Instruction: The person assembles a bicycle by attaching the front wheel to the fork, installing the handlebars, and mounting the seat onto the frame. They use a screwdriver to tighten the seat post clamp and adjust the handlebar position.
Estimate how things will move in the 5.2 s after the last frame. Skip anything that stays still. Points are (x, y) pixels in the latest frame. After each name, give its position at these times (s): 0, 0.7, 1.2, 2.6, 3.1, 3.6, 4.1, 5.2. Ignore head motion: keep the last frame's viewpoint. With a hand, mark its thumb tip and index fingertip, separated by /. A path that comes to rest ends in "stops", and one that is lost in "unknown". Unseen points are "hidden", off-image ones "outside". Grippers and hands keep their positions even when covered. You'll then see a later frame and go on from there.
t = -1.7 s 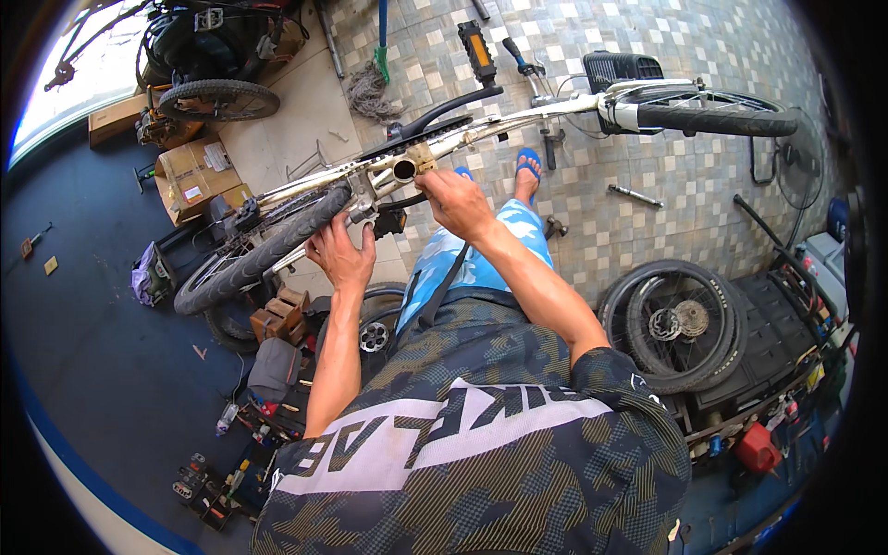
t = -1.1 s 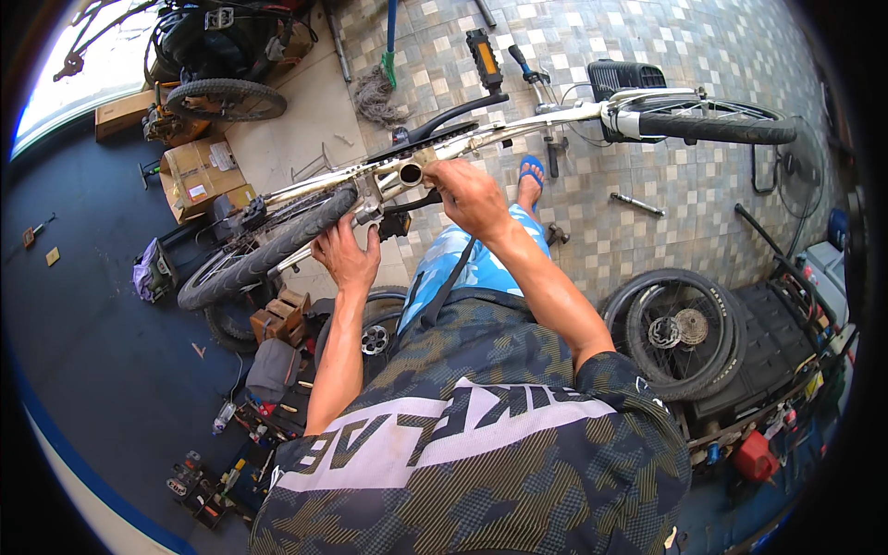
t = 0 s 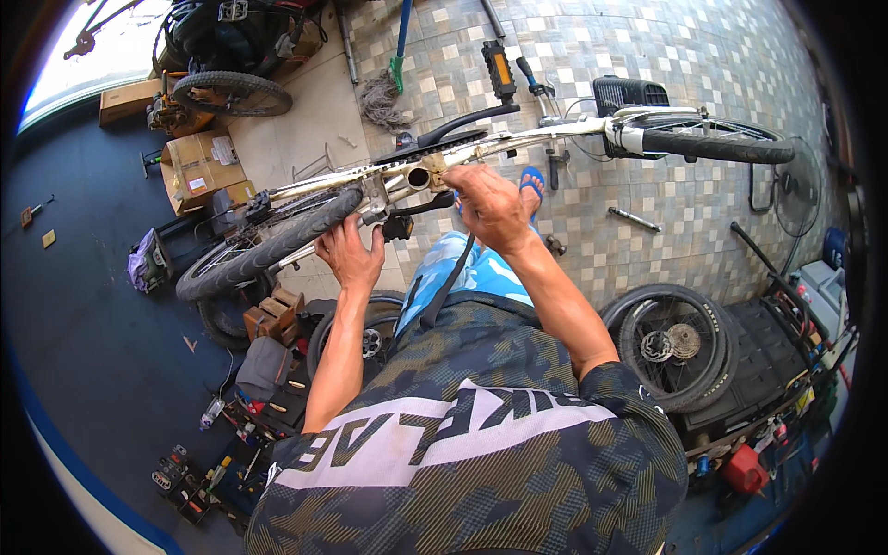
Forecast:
right hand: (462, 190)/(446, 179) (449, 186)/(431, 177) (447, 188)/(428, 181) (456, 185)/(441, 176) stops

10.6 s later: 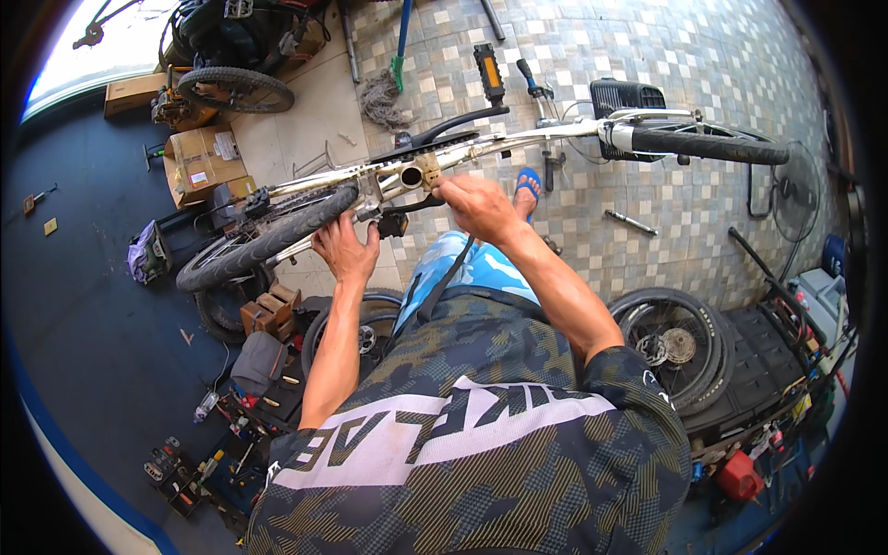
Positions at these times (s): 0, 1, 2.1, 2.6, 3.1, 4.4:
white folding bicycle: (459, 151) (459, 153) (445, 164) stops
left hand: (373, 228)/(351, 210) (382, 223)/(359, 207) (366, 325)/(366, 323) (382, 309)/(387, 308) (376, 310)/(379, 309) (369, 301)/(374, 300)
right hand: (453, 198)/(445, 194) (451, 182)/(444, 179) (419, 241)/(427, 233) (440, 267)/(449, 260) (438, 271)/(449, 263) (446, 285)/(457, 279)

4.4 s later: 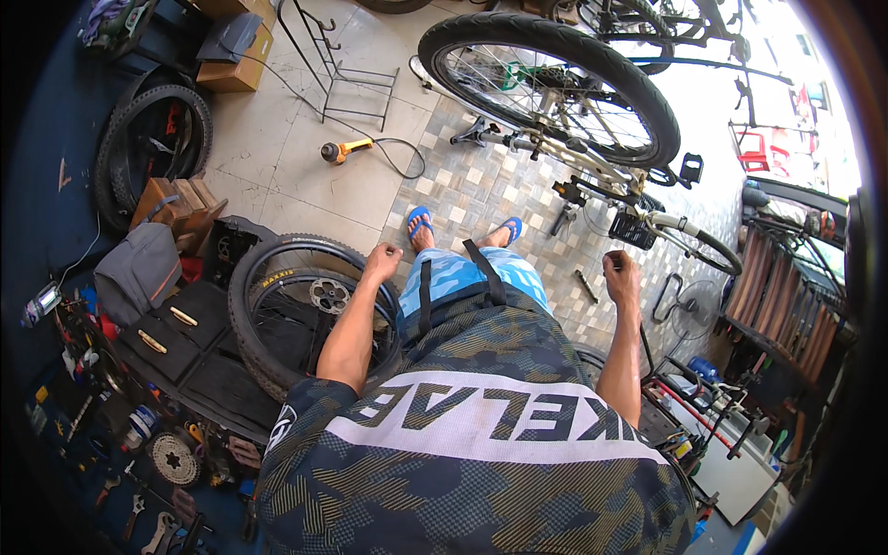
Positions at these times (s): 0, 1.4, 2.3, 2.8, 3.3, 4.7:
left hand: (401, 250)/(397, 251) (399, 249)/(393, 250) (398, 244)/(393, 246) (409, 92)/(381, 66) (423, 49)/(408, 26) (475, 98)/(496, 110)
right hand: (606, 257)/(608, 257) (601, 265)/(601, 267) (594, 269)/(593, 268) (606, 259)/(607, 258) (617, 241)/(619, 237) (590, 171)/(591, 172)

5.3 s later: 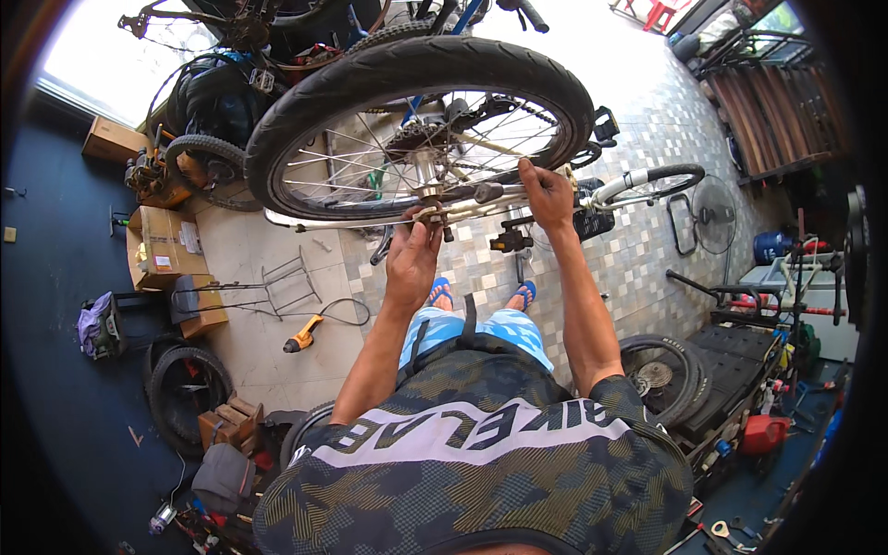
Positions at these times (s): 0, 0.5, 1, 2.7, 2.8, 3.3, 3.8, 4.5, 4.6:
white folding bicycle: (520, 191) (527, 195) (572, 182) (585, 182) (586, 179) (567, 198) (548, 211) (580, 176) (588, 170)
left hand: (412, 227)/(421, 207) (457, 225)/(456, 202) (602, 169)/(582, 146) (218, 202)/(246, 229) (174, 193)/(209, 235) (95, 191)/(173, 235) (440, 193)/(391, 220) (707, 60)/(649, 44) (723, 64)/(688, 52)
right hand: (520, 164)/(524, 186) (584, 144)/(571, 180) (575, 238)/(599, 206) (744, 130)/(741, 151) (738, 133)/(738, 152) (693, 157)/(691, 170) (657, 156)/(647, 154) (643, 123)/(630, 127) (655, 120)/(640, 129)

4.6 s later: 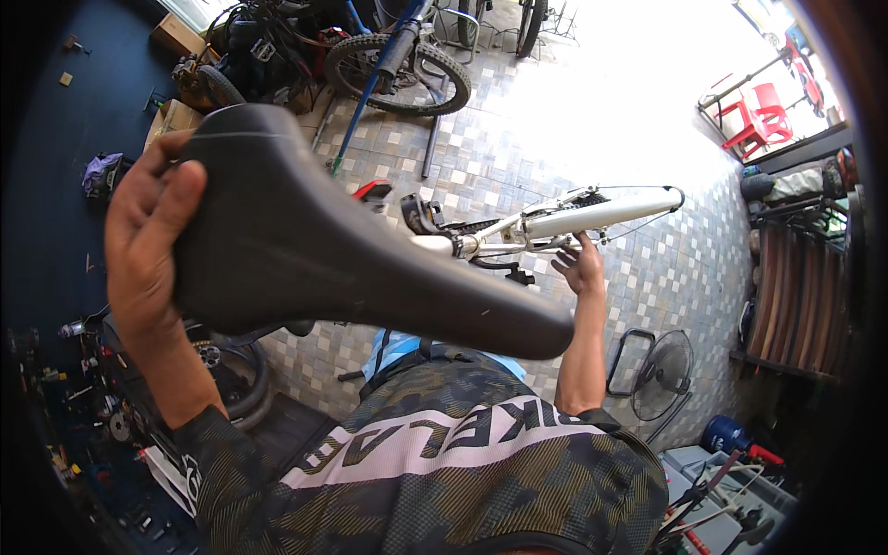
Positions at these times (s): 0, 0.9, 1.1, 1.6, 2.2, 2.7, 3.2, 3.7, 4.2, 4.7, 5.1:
white folding bicycle: (472, 246) (555, 247) (547, 246) (528, 247) (436, 268) (363, 257) (322, 254) (254, 252) (258, 274) (274, 310) (273, 311)
left hand: (184, 165)/(203, 142) (468, 314)/(463, 275) (448, 316)/(454, 275) (454, 308)/(428, 303) (327, 241)/(309, 253) (260, 182)/(247, 181) (224, 304)/(197, 299) (186, 283)/(167, 263) (188, 261)/(170, 242) (197, 214)/(180, 185) (224, 177)/(215, 153)
right hand: (586, 225)/(568, 228) (695, 265)/(673, 247) (695, 266)/(674, 252) (702, 244)/(688, 255) (684, 270)/(652, 283) (609, 231)/(586, 246) (589, 218)/(571, 229) (510, 253)/(506, 278) (456, 292)/(471, 288) (404, 338)/(436, 330) (374, 385)/(407, 406)

